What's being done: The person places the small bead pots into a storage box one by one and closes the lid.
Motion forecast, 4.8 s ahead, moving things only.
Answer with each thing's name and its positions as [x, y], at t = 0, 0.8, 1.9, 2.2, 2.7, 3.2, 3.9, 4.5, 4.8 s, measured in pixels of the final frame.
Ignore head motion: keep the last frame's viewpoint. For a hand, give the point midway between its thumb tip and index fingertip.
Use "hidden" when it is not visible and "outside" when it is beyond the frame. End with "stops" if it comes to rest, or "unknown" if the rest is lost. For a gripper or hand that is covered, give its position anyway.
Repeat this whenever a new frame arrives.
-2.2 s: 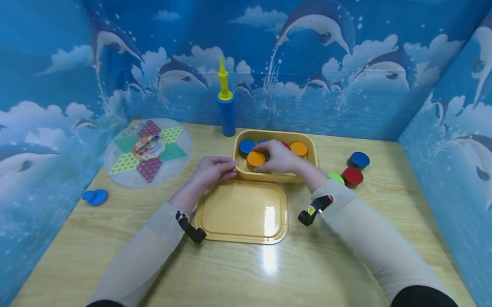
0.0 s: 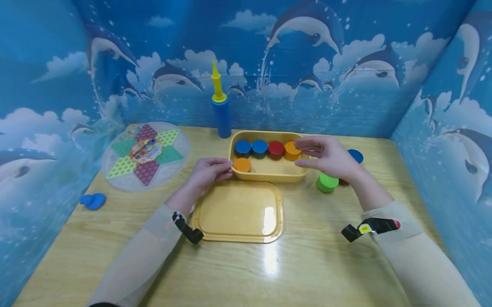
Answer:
green bead pot: [327, 182] [327, 182] [324, 160] [309, 157] [283, 157] [266, 162] [259, 165] stops
right hand: [295, 152] [325, 175] [321, 160] [306, 157] [279, 157] [261, 163] [256, 165] [267, 162] [284, 157]

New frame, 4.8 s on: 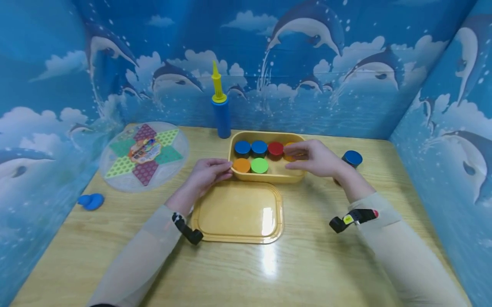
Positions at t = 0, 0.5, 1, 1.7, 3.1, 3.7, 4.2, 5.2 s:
red bead pot: [345, 177] [345, 177] [345, 177] [346, 176] [305, 156] [284, 161] [277, 166] [278, 168]
right hand: [284, 158] [328, 156] [350, 168] [343, 173] [303, 156] [281, 161] [275, 167] [301, 156]

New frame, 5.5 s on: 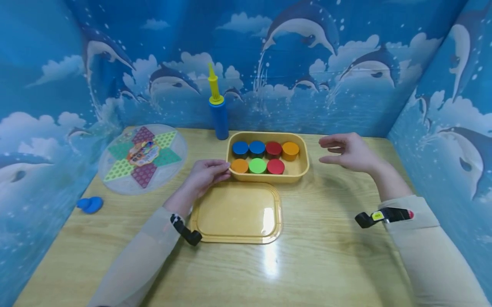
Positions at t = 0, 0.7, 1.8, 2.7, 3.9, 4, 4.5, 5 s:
blue bead pot: [349, 156] [349, 156] [335, 147] [295, 157] [290, 165] stops
left hand: [227, 164] [227, 164] [227, 164] [227, 164] [227, 164] [227, 164] [227, 164] [206, 167]
right hand: [319, 150] [349, 147] [331, 144] [290, 158] [285, 168] [285, 167] [290, 163] [305, 166]

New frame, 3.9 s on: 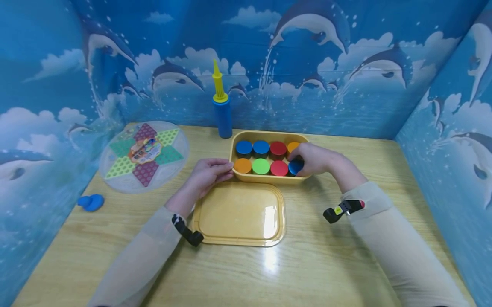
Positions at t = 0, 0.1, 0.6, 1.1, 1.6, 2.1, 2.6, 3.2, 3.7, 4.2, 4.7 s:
yellow storage box lid: [239, 214] [239, 214] [239, 214] [239, 214] [239, 214] [239, 214] [238, 212] [223, 209] [222, 181] [246, 159] [262, 160]
left hand: [231, 163] [231, 163] [231, 164] [209, 167] [190, 189] [193, 195] [196, 195] [178, 190] [173, 165] [198, 147] [223, 147]
right hand: [290, 169] [290, 168] [296, 164] [311, 168] [306, 189] [288, 203] [284, 203] [273, 201] [278, 174] [296, 152] [309, 156]

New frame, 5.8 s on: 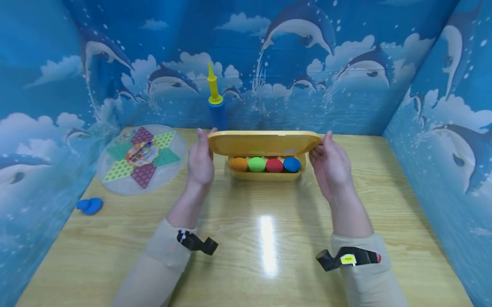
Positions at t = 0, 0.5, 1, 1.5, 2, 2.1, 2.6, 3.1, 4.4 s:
yellow storage box lid: [265, 142] [268, 144] [272, 151] [269, 156] [267, 156] [268, 154] [266, 148] [267, 153] [267, 153]
left hand: [210, 130] [210, 132] [223, 147] [233, 159] [231, 159] [232, 157] [234, 151] [237, 155] [235, 149]
right hand: [316, 134] [317, 133] [319, 145] [309, 162] [303, 163] [303, 159] [297, 153] [296, 157] [300, 150]

